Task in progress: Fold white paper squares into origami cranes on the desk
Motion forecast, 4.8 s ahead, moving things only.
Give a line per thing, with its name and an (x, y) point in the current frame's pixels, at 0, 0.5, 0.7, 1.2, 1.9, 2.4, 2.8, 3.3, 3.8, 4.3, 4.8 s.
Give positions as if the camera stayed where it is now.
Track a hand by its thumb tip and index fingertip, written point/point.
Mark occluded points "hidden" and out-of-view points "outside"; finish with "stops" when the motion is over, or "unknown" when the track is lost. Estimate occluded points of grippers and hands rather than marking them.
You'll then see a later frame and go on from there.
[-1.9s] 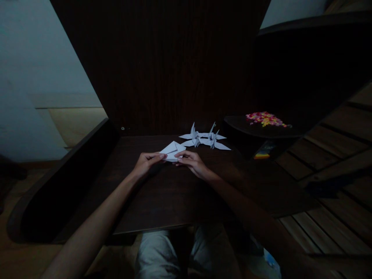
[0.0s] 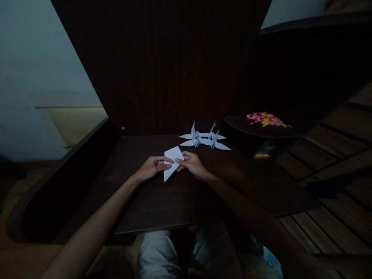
partly folded white origami paper: (173, 160) (173, 167) (173, 168) (172, 170) (173, 173) (173, 176) (170, 170) (174, 165) (174, 164) (172, 167) (172, 168)
left hand: (172, 168)/(173, 163) (172, 164)/(171, 157) (171, 163)/(173, 157) (169, 162)/(171, 158) (172, 164)/(172, 166) (172, 166)/(171, 167) (169, 160)/(168, 161) (170, 159)/(169, 155) (170, 160)/(169, 154) (171, 161)/(169, 156) (171, 160)/(169, 157)
right hand: (175, 160)/(177, 157) (175, 163)/(174, 158) (176, 162)/(173, 157) (175, 163)/(176, 161) (175, 165)/(173, 160) (175, 168)/(174, 164) (174, 166)/(173, 160) (178, 157)/(179, 155) (177, 160)/(178, 154) (175, 161)/(176, 156) (176, 160)/(176, 158)

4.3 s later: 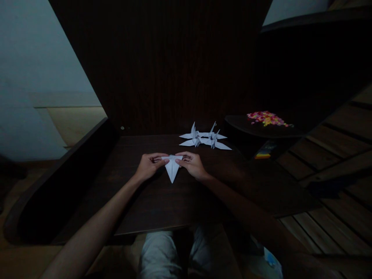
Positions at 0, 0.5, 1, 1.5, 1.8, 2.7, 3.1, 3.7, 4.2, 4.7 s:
left hand: (170, 161)/(169, 156) (171, 160)/(168, 157) (172, 161)/(171, 158) (172, 161)/(172, 159) (172, 161)/(171, 161) (169, 158)/(170, 154) (168, 159)/(168, 149) (171, 162)/(171, 160) (168, 159)/(166, 160) (165, 158)/(165, 150)
right hand: (175, 161)/(176, 156) (175, 160)/(176, 158) (175, 161)/(175, 159) (176, 161)/(175, 160) (175, 162)/(175, 160) (177, 160)/(179, 153) (178, 159)/(181, 152) (181, 156)/(183, 150) (184, 158)/(184, 153) (185, 157)/(185, 153)

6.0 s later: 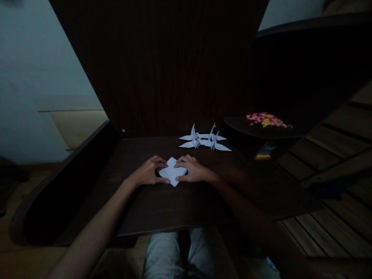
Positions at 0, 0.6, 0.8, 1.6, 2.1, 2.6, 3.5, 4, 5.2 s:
left hand: (168, 183)/(169, 168) (169, 178)/(167, 169) (169, 178)/(168, 169) (169, 174)/(168, 172) (163, 167)/(168, 169) (164, 173)/(169, 161) (168, 167)/(170, 159) (164, 171)/(171, 159) (172, 172)/(172, 161)
right hand: (177, 181)/(173, 169) (178, 180)/(175, 168) (177, 179)/(175, 169) (175, 174)/(175, 168) (177, 176)/(175, 169) (180, 172)/(174, 166) (178, 167)/(175, 164) (178, 166)/(179, 164) (179, 167)/(178, 164)

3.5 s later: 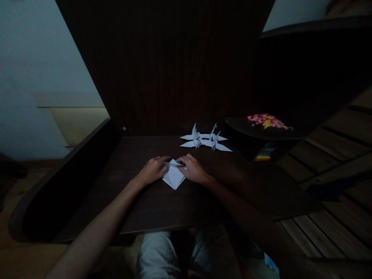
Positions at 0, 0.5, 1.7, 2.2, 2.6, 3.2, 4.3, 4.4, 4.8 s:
left hand: (169, 166)/(171, 158) (165, 170)/(172, 158) (173, 172)/(173, 160) (170, 167)/(170, 159) (170, 166)/(173, 166) (170, 170)/(175, 166) (170, 174)/(176, 174) (170, 174)/(175, 174) (167, 173)/(175, 163)
right hand: (178, 166)/(176, 163) (179, 165)/(180, 163) (180, 166)/(179, 164) (179, 165)/(180, 163) (180, 163)/(180, 162) (183, 163)/(183, 163) (178, 160)/(177, 161) (178, 159)/(177, 160) (184, 153)/(182, 157)

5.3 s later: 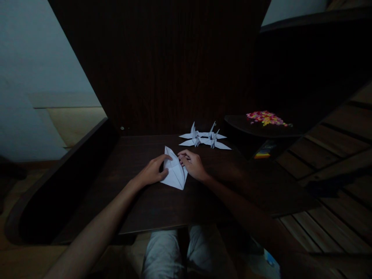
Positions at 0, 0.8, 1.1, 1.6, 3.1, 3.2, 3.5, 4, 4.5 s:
partly folded white origami paper: (174, 169) (174, 171) (173, 172) (173, 173) (172, 168) (172, 166) (172, 163) (170, 164) (168, 163)
left hand: (166, 170)/(172, 160) (167, 168)/(168, 163) (167, 166)/(167, 158) (170, 167)/(172, 162) (169, 161)/(167, 157) (169, 161)/(168, 157) (169, 161)/(167, 158) (169, 160)/(169, 156) (164, 157)/(168, 156)
right hand: (181, 156)/(178, 156) (177, 165)/(175, 159) (176, 166)/(178, 166) (175, 164)/(179, 168) (176, 163)/(177, 155) (176, 162)/(178, 154) (177, 161)/(180, 152) (178, 161)/(174, 155) (173, 172)/(167, 158)

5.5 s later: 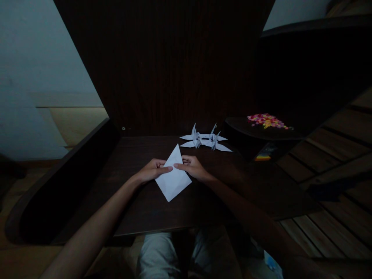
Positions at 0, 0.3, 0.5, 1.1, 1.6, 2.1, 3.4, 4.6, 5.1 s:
partly folded white origami paper: (174, 174) (174, 178) (174, 179) (171, 167) (174, 161) (174, 159) (173, 157) (173, 163) (177, 162)
left hand: (174, 170)/(175, 170) (175, 173)/(175, 174) (175, 174)/(175, 176) (171, 161)/(172, 163) (166, 165)/(167, 154) (160, 168)/(169, 152) (166, 167)/(169, 150) (170, 160)/(170, 159) (173, 167)/(173, 156)
right hand: (174, 167)/(175, 164) (174, 168)/(173, 165) (175, 165)/(175, 166) (176, 166)/(176, 159) (181, 159)/(182, 154) (189, 162)/(182, 155) (187, 160)/(182, 153) (179, 159)/(179, 153) (179, 159)/(182, 151)

